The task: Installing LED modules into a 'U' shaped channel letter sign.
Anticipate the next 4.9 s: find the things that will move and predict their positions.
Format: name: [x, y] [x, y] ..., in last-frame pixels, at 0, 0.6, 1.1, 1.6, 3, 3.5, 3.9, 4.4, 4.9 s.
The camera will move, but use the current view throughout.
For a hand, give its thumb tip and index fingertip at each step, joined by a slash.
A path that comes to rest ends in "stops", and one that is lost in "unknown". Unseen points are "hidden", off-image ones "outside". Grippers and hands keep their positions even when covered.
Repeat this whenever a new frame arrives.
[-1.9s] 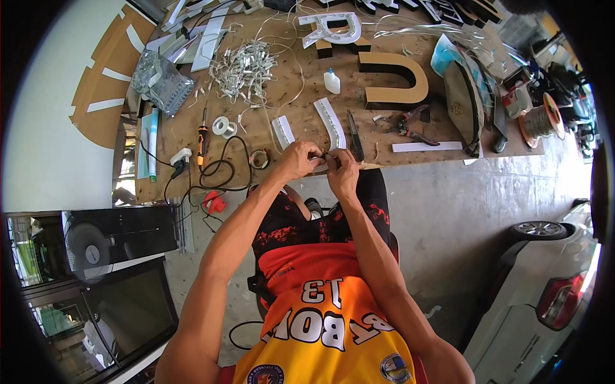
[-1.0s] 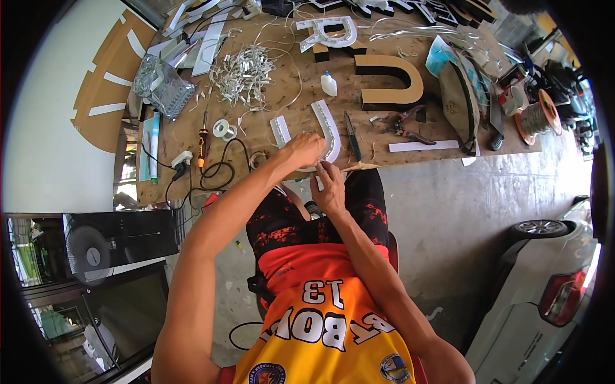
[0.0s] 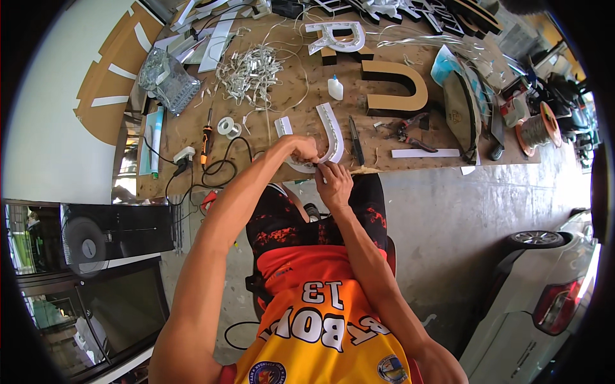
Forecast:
left hand: [313, 163]/[306, 161] [312, 165]/[311, 164] [318, 170]/[318, 164] [320, 167]/[318, 161] [314, 165]/[315, 160] [319, 159]/[314, 162] [318, 164]/[320, 160] stops

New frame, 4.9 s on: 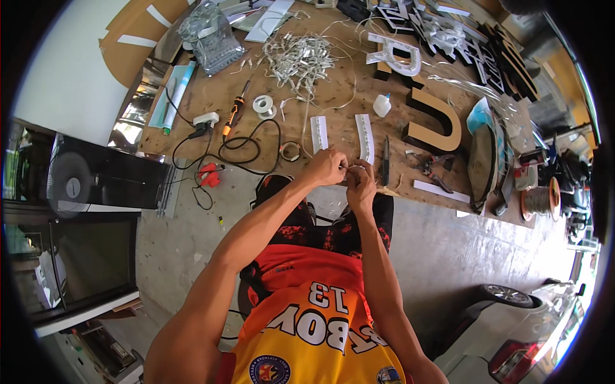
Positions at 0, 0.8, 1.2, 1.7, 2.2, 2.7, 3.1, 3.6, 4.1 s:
roll of black electrical tape: [290, 152] [309, 169] [317, 191] [316, 199] [315, 207] [309, 195] [308, 188] [312, 189] hidden
black-handled knife: [385, 161] [385, 161] [385, 161] [385, 161] [385, 161] [392, 166] [355, 203] [342, 198] [368, 189]
left hand: [343, 169]/[343, 168] [308, 179]/[310, 158] [314, 200]/[321, 175] [321, 207]/[320, 186] [320, 222]/[325, 202] [318, 208]/[318, 183] [319, 202]/[320, 175] [320, 201]/[326, 175] [309, 182]/[316, 153]
right hand: [349, 174]/[351, 169] [345, 174]/[349, 163] [327, 188]/[327, 181] [331, 189]/[332, 184] [348, 178]/[355, 171] [392, 178]/[397, 172] [361, 212]/[365, 205] [346, 205]/[359, 206] [369, 193]/[375, 192]

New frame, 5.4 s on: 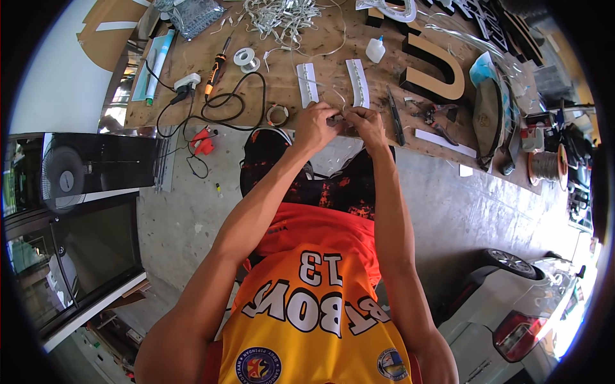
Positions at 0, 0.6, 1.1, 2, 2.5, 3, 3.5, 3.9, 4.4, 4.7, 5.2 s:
left hand: [343, 123]/[339, 114] [340, 122]/[336, 119] [326, 117]/[320, 92] [336, 136]/[328, 103] [340, 120]/[337, 114] [341, 118]/[337, 115] stops

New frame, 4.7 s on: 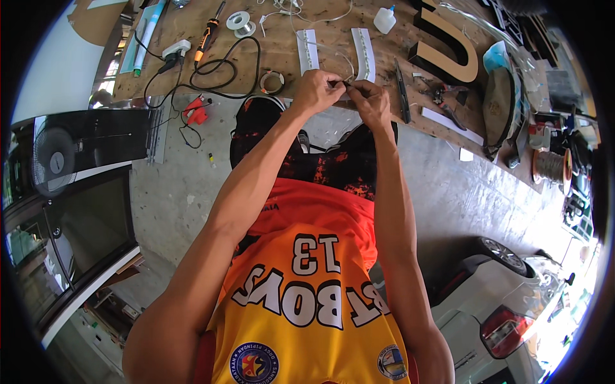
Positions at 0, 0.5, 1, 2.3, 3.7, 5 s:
left hand: [342, 89]/[340, 83] [339, 86]/[339, 84] [343, 89]/[343, 88] [346, 90]/[347, 84] [343, 95]/[342, 88] [340, 90]/[339, 69]

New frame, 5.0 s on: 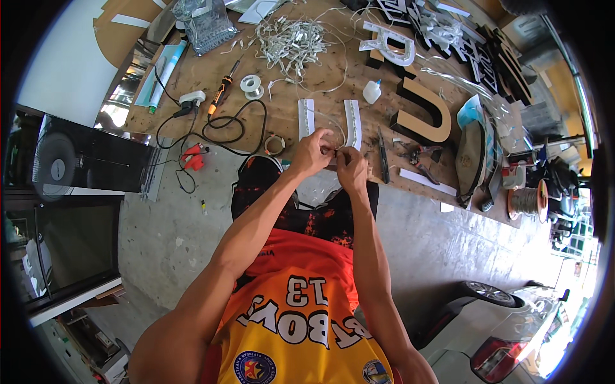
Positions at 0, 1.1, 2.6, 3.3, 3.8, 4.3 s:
thin white lead wire: [334, 122] [335, 121] [334, 124] [334, 126] [291, 89] [283, 112]
left hand: [331, 152]/[331, 134] [334, 159]/[335, 148] [332, 157]/[332, 152] [331, 156]/[329, 150] [342, 144]/[347, 134] [319, 154]/[317, 150]

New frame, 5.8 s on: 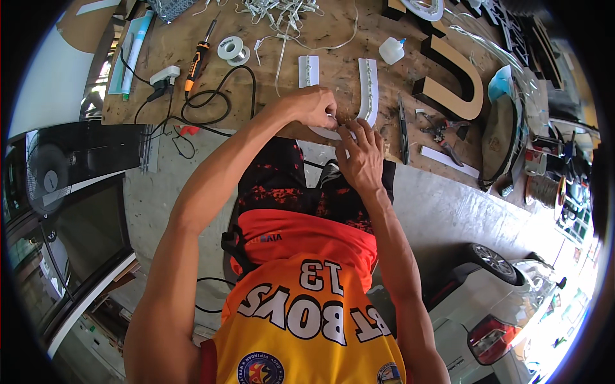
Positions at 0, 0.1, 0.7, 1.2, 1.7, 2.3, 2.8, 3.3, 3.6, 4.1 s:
left hand: [330, 126]/[326, 121] [333, 121]/[333, 118] [327, 120]/[333, 114] [321, 124]/[331, 124] [320, 123]/[327, 124] [315, 117]/[307, 108] [310, 112]/[305, 104] [317, 115]/[321, 115] [311, 120]/[315, 119] [310, 141]/[316, 124]

